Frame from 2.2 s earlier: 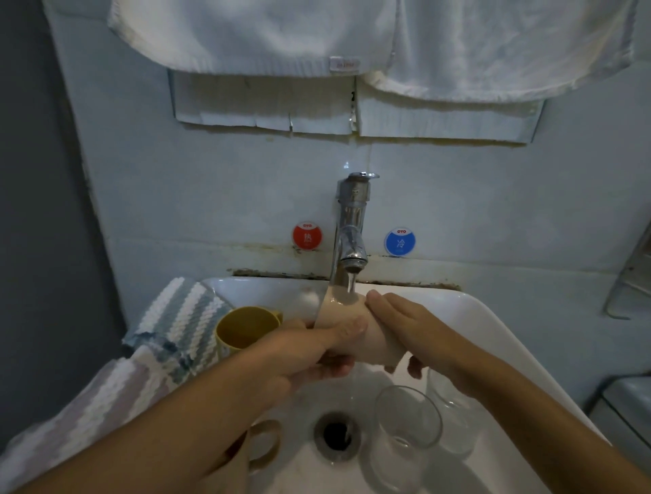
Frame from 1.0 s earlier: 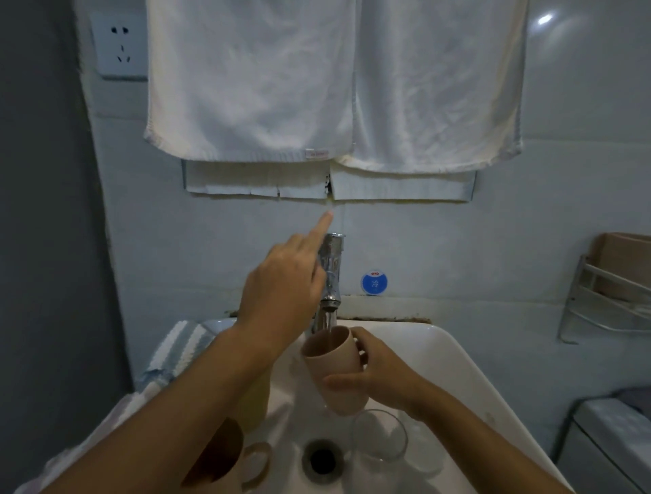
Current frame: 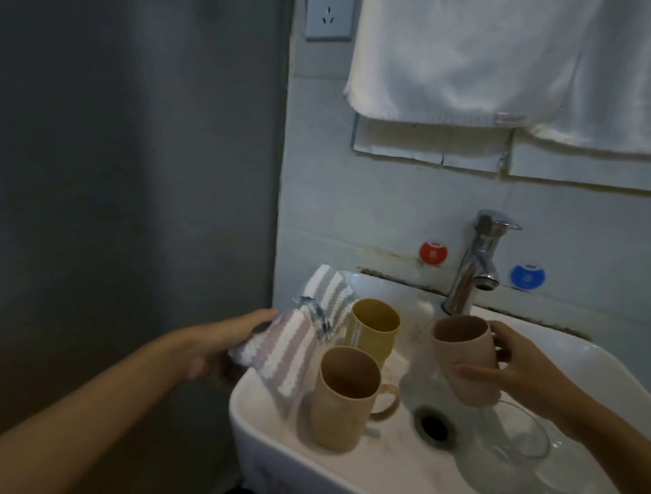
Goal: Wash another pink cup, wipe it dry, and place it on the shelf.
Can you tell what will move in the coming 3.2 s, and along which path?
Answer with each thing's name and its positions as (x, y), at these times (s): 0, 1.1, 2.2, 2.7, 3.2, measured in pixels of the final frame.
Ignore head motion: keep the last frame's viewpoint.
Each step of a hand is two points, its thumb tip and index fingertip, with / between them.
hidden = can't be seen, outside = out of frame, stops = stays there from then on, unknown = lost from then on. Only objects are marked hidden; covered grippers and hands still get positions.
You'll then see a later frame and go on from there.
pink cup: (467, 360) (475, 356) (456, 337) (450, 336) (456, 335)
pink and white striped cloth: (279, 351) (411, 296) (407, 317) (410, 321) (412, 325)
left hand: (279, 313)/(278, 346) (411, 278)/(401, 270) (411, 307)/(411, 312) unknown
right hand: (454, 370)/(461, 333) (478, 379)/(451, 320) (446, 328)/(459, 303) (438, 343)/(459, 306) (433, 334)/(471, 308)

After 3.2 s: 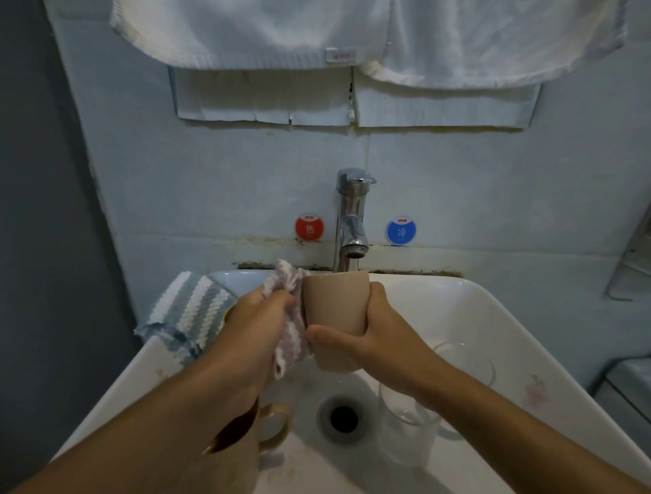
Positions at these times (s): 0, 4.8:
pink and white striped cloth: (288, 321) (301, 353)
left hand: (294, 290)/(303, 296) (313, 297)/(324, 317)
right hand: (308, 327)/(349, 281) (338, 338)/(341, 297)

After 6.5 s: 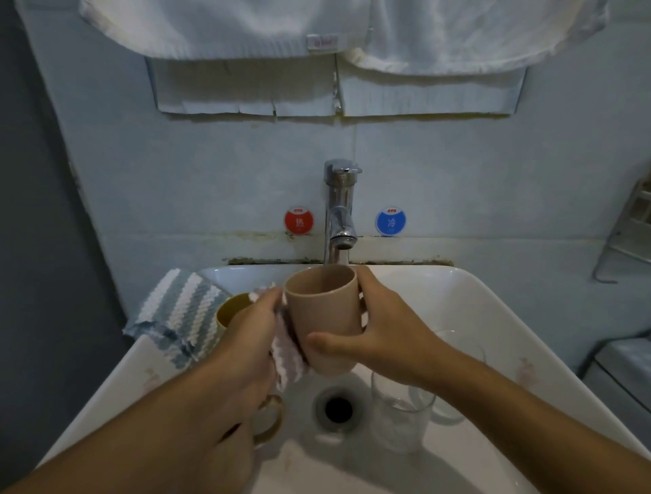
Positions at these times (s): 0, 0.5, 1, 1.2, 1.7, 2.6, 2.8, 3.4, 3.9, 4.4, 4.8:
pink cup: (325, 318) (327, 282) (323, 297) (339, 309) (343, 307) (321, 336) (329, 335) (320, 326) (319, 326) (316, 323) (322, 326)
pink and white striped cloth: (286, 344) (295, 348) (277, 340) (276, 310) (294, 311) (282, 355) hidden hidden hidden hidden hidden
left hand: (284, 283)/(304, 297) (271, 295)/(283, 306) (282, 280)/(297, 288) (274, 272)/(280, 290) (298, 267)/(296, 302) (329, 287)/(344, 303) (327, 291)/(331, 304) (271, 262)/(316, 299) (267, 255)/(316, 300) (261, 254)/(310, 297) (267, 249)/(309, 296)
right hand: (305, 341)/(323, 276) (299, 328)/(329, 241) (314, 351)/(315, 254) (333, 357)/(326, 267) (334, 352)/(331, 268) (316, 384)/(296, 296) (329, 312)/(327, 278) (332, 323)/(322, 284) (342, 347)/(328, 288) (338, 312)/(327, 292) (343, 283)/(329, 310)

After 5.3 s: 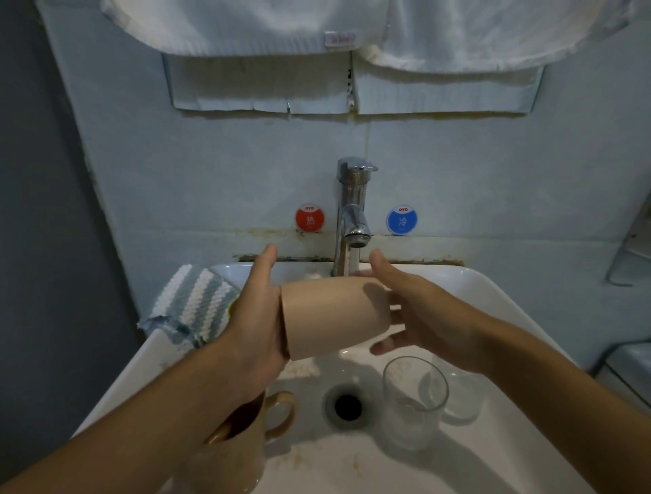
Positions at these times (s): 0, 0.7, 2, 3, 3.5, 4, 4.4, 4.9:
pink cup: (335, 317) (370, 281) (323, 287) (323, 296) (327, 292) (318, 294) (320, 297) (319, 299)
pink and white striped cloth: hidden (291, 281) (288, 315) (292, 333) (300, 333) (310, 347) (299, 345) (311, 355)
left hand: (274, 244)/(325, 285) (290, 262)/(304, 263) (265, 254)/(306, 265) (264, 262)/(314, 275) (284, 270)/(316, 288) (291, 278)/(319, 308) (288, 292)/(299, 314) (313, 291)/(322, 324)
right hand: (367, 266)/(345, 286) (388, 252)/(368, 265) (300, 338)/(342, 252) (305, 340)/(333, 262) (315, 328)/(342, 256) (323, 321)/(337, 262) (327, 303)/(336, 260) (320, 314)/(342, 260)

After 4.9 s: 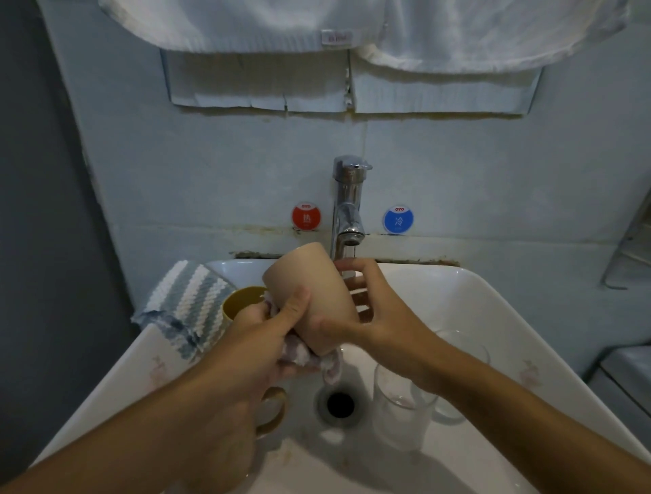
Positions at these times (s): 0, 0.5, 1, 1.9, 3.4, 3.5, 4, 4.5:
pink cup: (311, 296) (322, 293) (318, 288) (308, 282) (324, 278) (320, 282) (309, 292) (301, 299)
pink and white striped cloth: (302, 351) (293, 341) (294, 334) (291, 331) (224, 308) (189, 303) (141, 371) (144, 380)
left hand: (306, 288)/(315, 321) (301, 284)/(311, 293) (293, 294)/(300, 296) (285, 298)/(292, 295) (194, 269)/(211, 270) (152, 264)/(174, 267) (111, 332)/(89, 359) (114, 328)/(102, 323)
right hand: (311, 311)/(336, 258) (304, 333)/(341, 257) (317, 308)/(337, 253) (325, 296)/(330, 256) (315, 326)/(344, 249) (314, 328)/(343, 251) (312, 332)/(339, 258) (307, 343)/(326, 267)

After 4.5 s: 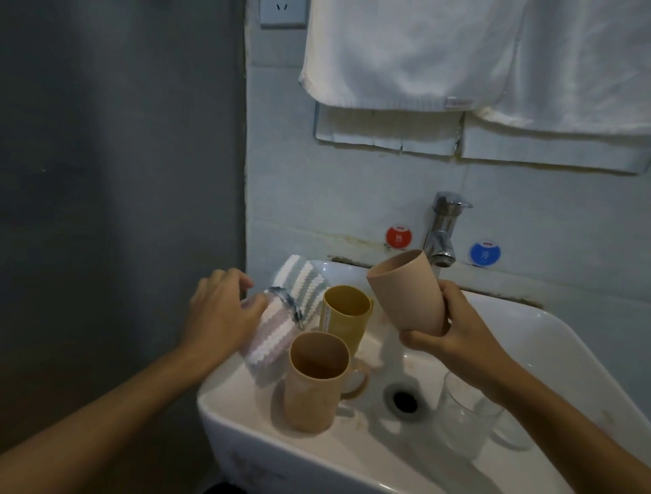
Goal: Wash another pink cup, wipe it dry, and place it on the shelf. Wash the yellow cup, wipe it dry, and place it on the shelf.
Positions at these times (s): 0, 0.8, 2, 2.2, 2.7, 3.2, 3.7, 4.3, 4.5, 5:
pink cup: (409, 295) (617, 343) outside outside outside outside hidden hidden hidden hidden
yellow mug: (345, 317) (345, 317) (345, 317) (345, 317) (345, 317) (345, 317) (345, 317) (357, 328) (373, 326) (430, 331)
left hand: (261, 293)/(253, 288) (545, 334)/(526, 331) outside outside outside outside (453, 311)/(451, 307) (376, 316)/(355, 286) (389, 297)/(370, 277) (409, 293)/(400, 304)
right hand: (395, 336)/(417, 280) (553, 365)/(572, 326) outside outside outside outside (460, 314)/(468, 317) (450, 315)/(453, 319) (455, 311)/(458, 314) (469, 290)/(467, 296)

